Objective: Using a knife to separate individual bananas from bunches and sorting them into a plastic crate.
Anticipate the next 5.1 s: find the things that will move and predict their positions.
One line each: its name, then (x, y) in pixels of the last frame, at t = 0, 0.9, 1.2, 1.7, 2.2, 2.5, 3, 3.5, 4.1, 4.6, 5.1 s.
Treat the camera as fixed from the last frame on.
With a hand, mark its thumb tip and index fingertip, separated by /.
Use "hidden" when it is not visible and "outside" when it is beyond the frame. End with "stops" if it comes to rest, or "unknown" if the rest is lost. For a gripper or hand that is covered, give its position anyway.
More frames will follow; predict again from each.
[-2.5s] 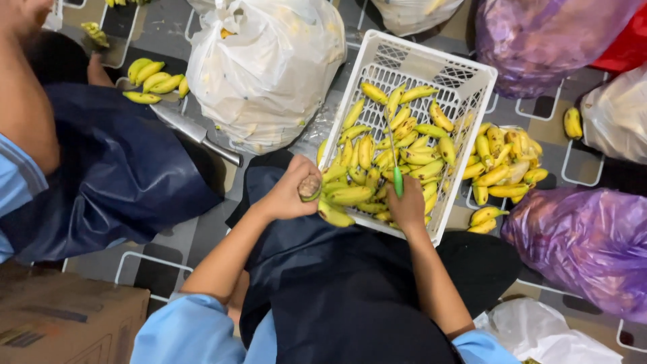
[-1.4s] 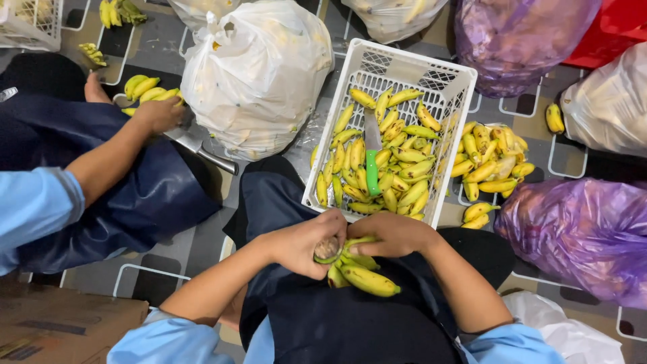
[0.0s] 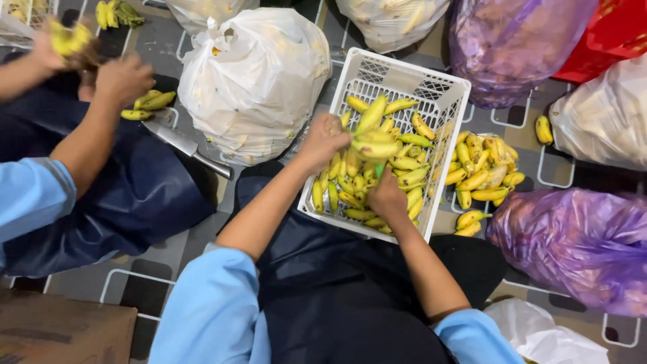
green-handled knife: (379, 165) (342, 145) (322, 141) (339, 155) (361, 118) (320, 139) (316, 136) (321, 139) (346, 124) (321, 144) (332, 132)
small yellow-green banana bunch on stalk: (364, 138) (338, 152) (334, 144) (330, 142) (331, 144) (329, 146) (324, 155) (325, 159) (325, 156) (321, 163) (320, 161)
left hand: (349, 139)/(340, 126) (322, 143)/(314, 144) (306, 139)/(309, 144) (302, 137)/(296, 147) (304, 138)/(304, 147) (307, 140)/(304, 147) (305, 138)/(304, 146) (304, 139)/(310, 148) (302, 141)/(307, 149) (306, 143)/(308, 153) (302, 146)/(306, 153)
right hand: (376, 189)/(388, 170) (345, 184)/(357, 173) (332, 180)/(341, 162) (337, 179)/(351, 167) (345, 167)/(358, 155) (333, 178)/(340, 170) (330, 174)/(339, 165) (331, 173)/(339, 170) (335, 169)/(350, 159) (332, 177)/(339, 174) (337, 173)/(345, 167)

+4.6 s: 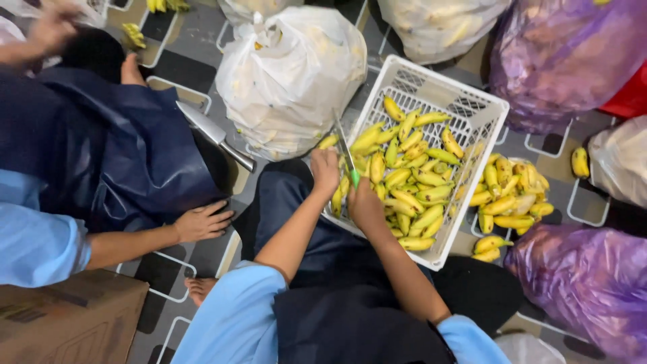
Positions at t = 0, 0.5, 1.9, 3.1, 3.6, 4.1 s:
green-handled knife: (346, 150) (359, 138) (558, 285) outside outside outside
small yellow-green banana bunch on stalk: (343, 166) (342, 164) (514, 282) outside hidden hidden
small yellow-green banana: (329, 142) (329, 142) (326, 135) (380, 146) hidden hidden
left hand: (331, 146)/(331, 155) (326, 148)/(329, 155) (317, 166)/(326, 138) (372, 166)/(374, 139) (419, 216)/(432, 189) (401, 169)/(403, 145)
right hand: (353, 183)/(361, 181) (359, 180)/(368, 175) (519, 282)/(546, 287) outside outside outside

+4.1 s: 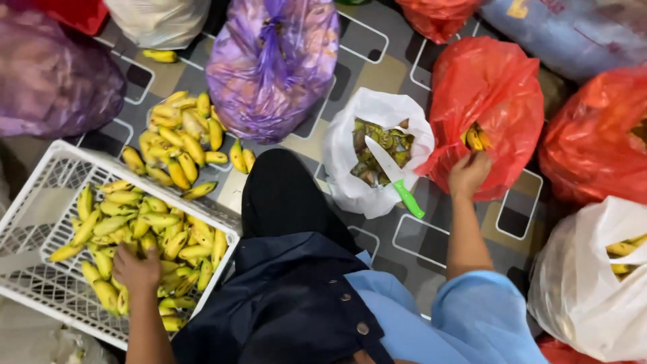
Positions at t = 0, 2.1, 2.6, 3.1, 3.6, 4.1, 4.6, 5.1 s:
large yellow banana bunch on stalk: hidden hidden (487, 182) (455, 179) (188, 223) (181, 256) (169, 274) (170, 288)
red plastic bag of bananas: (483, 116) (443, 210) (413, 196) (387, 183) stops
small yellow banana: hidden hidden hidden hidden hidden hidden (109, 345) (137, 349)
left hand: (152, 248)/(124, 242) (186, 281)/(177, 282) (190, 286)/(183, 287) (180, 295)/(183, 295) (136, 353)/(141, 338) (139, 330)/(131, 318) (118, 334)/(139, 332) (144, 343)/(146, 328)
right hand: (468, 158)/(472, 153) (97, 124)/(115, 77) unknown

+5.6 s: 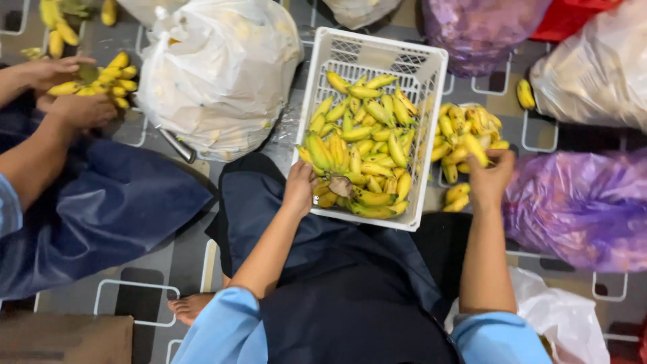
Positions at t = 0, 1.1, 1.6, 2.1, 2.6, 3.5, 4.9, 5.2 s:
large yellow banana bunch on stalk: (344, 178) (341, 175) (341, 175) (334, 182) (329, 180) (321, 184) (350, 157) (382, 147)
small yellow banana: hidden (314, 189) (319, 203) (408, 173) (475, 128) (446, 150) stops
small yellow banana: hidden hidden hidden hidden hidden (225, 205) (148, 264) (148, 264)
left hand: (310, 161)/(308, 157) (323, 184)/(304, 185) (335, 208)/(296, 189) (331, 194)/(304, 181) (336, 178)/(308, 172) (257, 200)/(250, 188) (273, 191)/(266, 177) (299, 165)/(295, 151)
right hand: (471, 155)/(490, 152) (333, 195)/(336, 172) (350, 187)/(346, 174) (410, 189)/(418, 172) (465, 138)/(482, 127) (262, 223)/(254, 204) (350, 172)/(354, 155) (389, 156)/(387, 148)

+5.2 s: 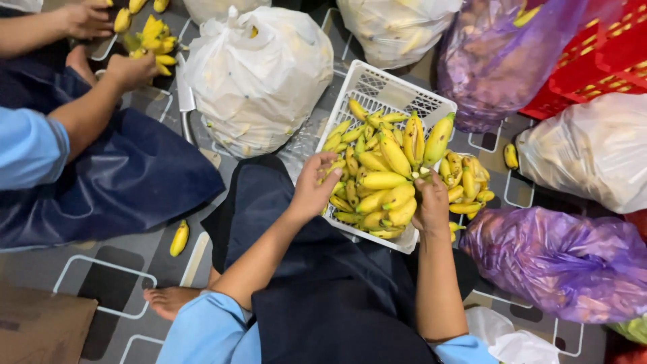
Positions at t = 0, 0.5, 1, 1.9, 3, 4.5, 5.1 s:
large yellow banana bunch on stalk: (398, 174) (385, 181) (352, 173) (378, 173) (383, 176) (379, 169) (388, 163)
small yellow banana: hidden (388, 154) (323, 161) (188, 277) stops
small yellow banana: hidden hidden hidden hidden (287, 197) (197, 260) (197, 260)
small yellow banana: hidden hidden hidden hidden hidden (349, 192) (302, 201)
left hand: (341, 171)/(337, 158) (382, 161)/(383, 139) (315, 172)/(306, 164) (252, 194)/(244, 184) (300, 203)/(283, 193) (352, 193)/(345, 201) (285, 213)/(287, 213)
right hand: (419, 178)/(418, 172) (401, 182)/(399, 173) (366, 171)/(372, 156) (400, 164)/(403, 164) (408, 175)/(404, 167) (388, 178)/(402, 179) (410, 173)/(420, 170)

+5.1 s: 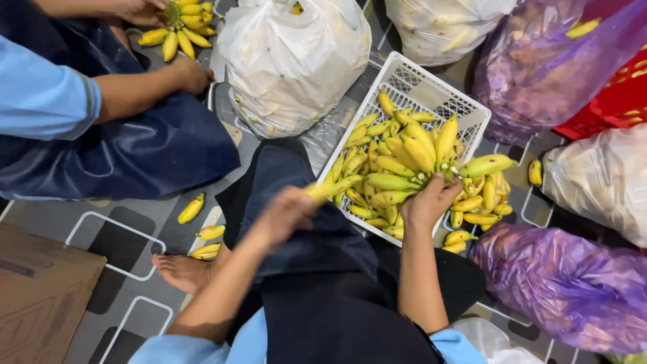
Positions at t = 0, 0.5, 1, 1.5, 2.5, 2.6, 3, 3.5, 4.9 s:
large yellow banana bunch on stalk: (420, 164) (408, 174) (419, 175) (428, 177) (391, 172) (391, 176) (425, 179) (423, 184) (442, 174)
small yellow banana: (329, 189) (216, 218) (216, 218) (216, 218) (216, 218) (216, 218) (216, 218) (216, 218) hidden
small yellow-green banana: hidden hidden (392, 203) (378, 218) (345, 240) (328, 246) (210, 199) (211, 221) hidden
left hand: (311, 199)/(311, 199) (258, 186)/(253, 180) (390, 208)/(368, 188) (377, 203)/(383, 223) (373, 242)/(366, 242) (363, 246)/(362, 254) (220, 205)/(206, 193) (318, 188)/(319, 173) (419, 206)/(424, 184)
right hand: (441, 177)/(452, 175) (432, 175)/(437, 175) (437, 186)/(449, 185) (421, 187)/(443, 195) (393, 194)/(414, 186) (394, 195)/(412, 188) (439, 192)/(454, 189) (444, 194)/(452, 192) (440, 189)/(447, 189)

